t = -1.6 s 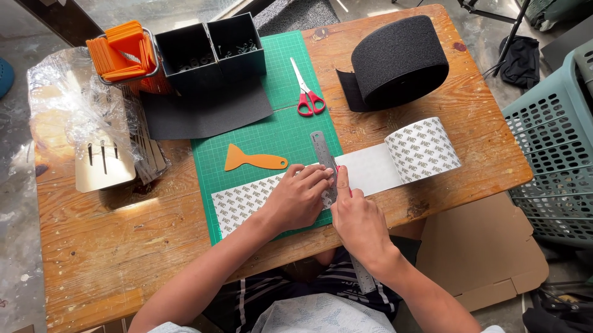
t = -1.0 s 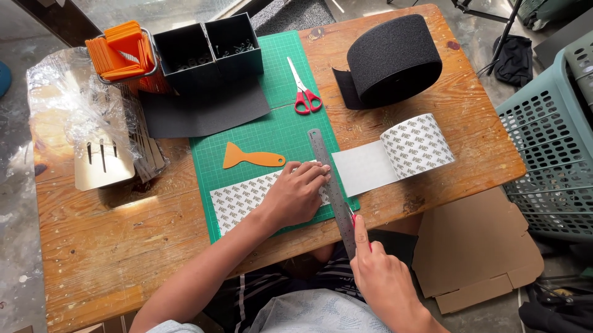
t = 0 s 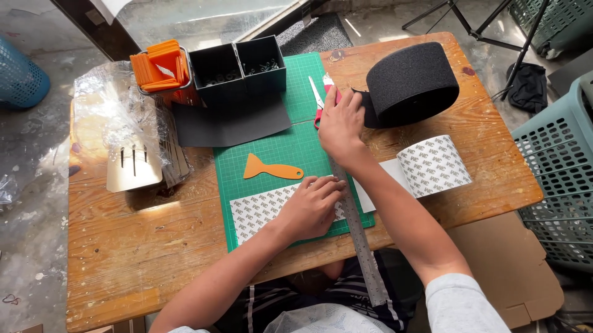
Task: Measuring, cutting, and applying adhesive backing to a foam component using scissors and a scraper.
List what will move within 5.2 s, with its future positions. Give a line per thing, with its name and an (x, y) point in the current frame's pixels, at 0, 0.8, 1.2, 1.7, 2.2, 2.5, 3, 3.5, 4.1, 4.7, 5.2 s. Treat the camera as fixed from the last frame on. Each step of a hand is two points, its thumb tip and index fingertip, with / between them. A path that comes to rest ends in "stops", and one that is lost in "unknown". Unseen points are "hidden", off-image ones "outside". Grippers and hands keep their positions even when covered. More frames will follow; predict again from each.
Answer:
red utility knife: (332, 91) (345, 107) stops
steel ruler: (357, 227) (355, 228) (355, 220) (371, 178) (345, 109) (351, 105) (355, 111) stops
white printed adhesive tape roll: (434, 166) (434, 166) (434, 166) (434, 166) (434, 166) (434, 166) (434, 166) (430, 170) (449, 170) stops
left hand: (335, 208)/(343, 198) (333, 207)/(341, 196) (334, 206)/(347, 193) (333, 203)/(330, 201) (330, 206)/(331, 202) (330, 205)/(331, 202) (329, 205)/(331, 202) (329, 204)/(332, 201) (331, 205)/(333, 200) (331, 206)/(335, 201) (330, 207)/(341, 192)
right hand: (335, 118)/(338, 89) (333, 191)/(349, 185) (353, 260)/(363, 234) (384, 228)/(388, 205) (351, 142)/(353, 135) (354, 138)/(354, 134) (385, 140)/(396, 133) (408, 166)/(441, 145) (381, 174)/(381, 157) (376, 177)/(377, 161) (380, 172)/(375, 159)

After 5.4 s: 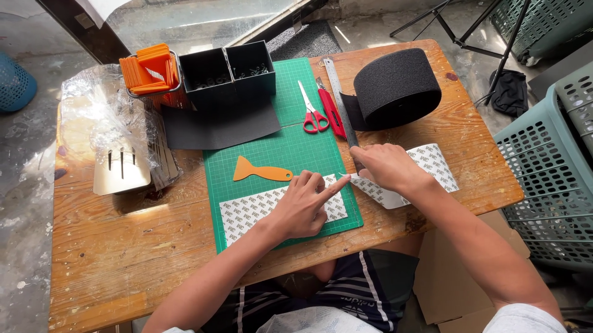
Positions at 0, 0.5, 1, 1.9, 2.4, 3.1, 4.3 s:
steel ruler: (343, 113) (343, 110) (352, 108) (331, 105) (327, 108) stops
white printed adhesive tape roll: (431, 167) (431, 167) (431, 167) (431, 167) (412, 167) (399, 176) (356, 42)
left hand: (317, 210)/(346, 176) (320, 213)/(349, 176) (319, 212)/(345, 189) (319, 212)/(341, 190) (318, 211)/(342, 188) (317, 210)/(341, 188) (321, 209)/(332, 193)
right hand: (364, 172)/(356, 157) (364, 168)/(352, 165) (367, 159)/(367, 159) (348, 157)/(345, 145) (385, 174)/(429, 139) (388, 188)/(401, 158) (343, 53)/(383, 4)

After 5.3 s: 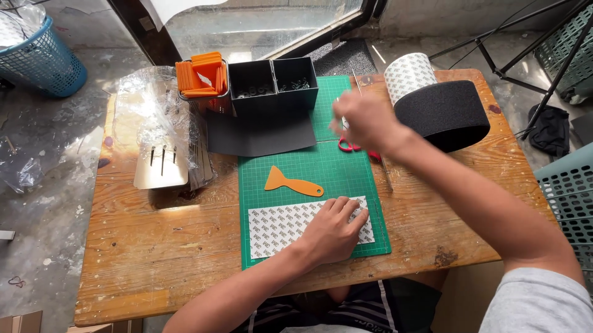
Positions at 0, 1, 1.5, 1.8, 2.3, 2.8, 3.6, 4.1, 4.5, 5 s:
printed adhesive tape strip: (307, 227) (305, 224) (298, 223) (290, 223) (297, 235) (301, 235) (298, 232) stops
orange plastic scraper: (293, 184) (342, 133) (345, 137) stops
left hand: (356, 225)/(365, 213) (366, 226)/(354, 190) (349, 222)/(340, 199) (352, 214)/(346, 198) (351, 219)/(346, 210) (353, 218)/(351, 210) (349, 211)/(347, 199) (345, 210)/(342, 203) (347, 213)/(347, 205) (347, 217)/(348, 207)
right hand: (338, 122)/(345, 112) (350, 138)/(368, 134) (360, 204)/(360, 202) (356, 225)/(353, 227) (355, 240)/(349, 241) (358, 238)/(353, 241) (351, 229)/(335, 224) (352, 227)/(344, 230) (354, 238)/(347, 238) (348, 239)/(347, 241)

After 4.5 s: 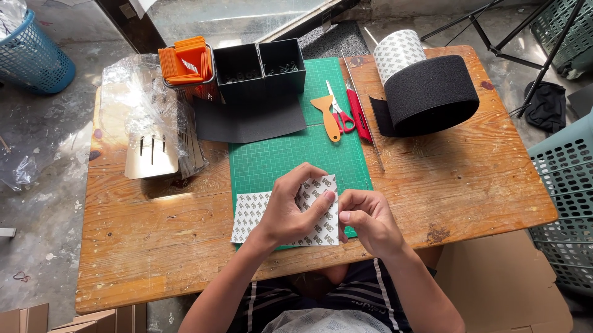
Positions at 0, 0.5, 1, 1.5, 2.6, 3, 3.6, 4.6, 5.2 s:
left hand: (331, 193)/(331, 185) (331, 196)/(332, 187) (330, 197)/(318, 197) (330, 201)/(321, 215) (329, 201)/(322, 214) (329, 201)/(323, 214) (328, 211)/(327, 214) (329, 216)/(331, 215) (329, 218)/(330, 221)

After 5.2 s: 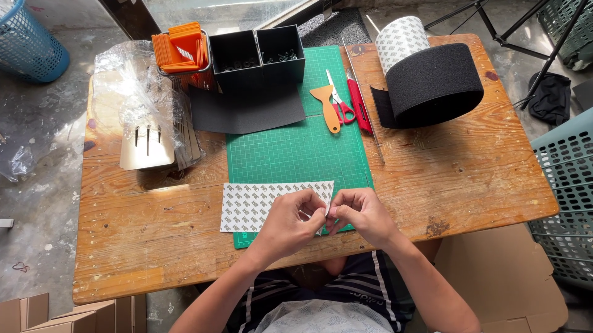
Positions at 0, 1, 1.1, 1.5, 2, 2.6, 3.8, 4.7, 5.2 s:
printed adhesive tape strip: (276, 206) (289, 195) (299, 201) (320, 204) (295, 208) (280, 209) (268, 211) (270, 219) (270, 219)
black foam sheet: (246, 109) (246, 109) (246, 109) (246, 109) (246, 109) (246, 109) (241, 113) (294, 181) (306, 182)
left hand: (327, 211)/(328, 214) (294, 205)/(294, 208) (272, 205)/(273, 208) (167, 222)/(164, 233) (237, 234)/(245, 219) (234, 230)/(234, 215) (236, 208)/(238, 194) (253, 195)/(246, 150) (258, 181)/(253, 179)
right hand: (328, 209)/(329, 218) (348, 204)/(350, 214) (358, 203)/(361, 212) (395, 194)/(405, 203) (371, 192)/(382, 200) (376, 188)/(394, 191) (307, 118)/(286, 107) (365, 140)/(359, 136) (368, 168)/(364, 159)

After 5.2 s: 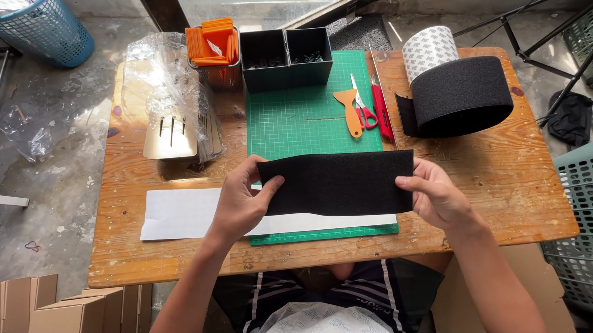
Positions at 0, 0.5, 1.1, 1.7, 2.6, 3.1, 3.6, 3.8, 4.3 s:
printed adhesive tape strip: (301, 222) (301, 222) (266, 209) (264, 212) (262, 211) (262, 212) (263, 215) (265, 218) (265, 212)
black foam sheet: (335, 183) (345, 175) (344, 197) (337, 204) (333, 204) (333, 204) (332, 205) (333, 207) (332, 203)
left hand: (283, 178)/(279, 177) (273, 166)/(274, 160) (258, 209)/(265, 205) (261, 213)/(271, 199) (260, 214)/(273, 199) (260, 214)/(273, 201) stops
right hand: (393, 174)/(389, 164) (412, 168)/(410, 160) (396, 194)/(393, 187) (388, 199)/(383, 193) (383, 200)/(377, 192) (381, 200)/(376, 192) (380, 200)/(375, 194) (381, 201)/(375, 196) (389, 198)/(396, 212)

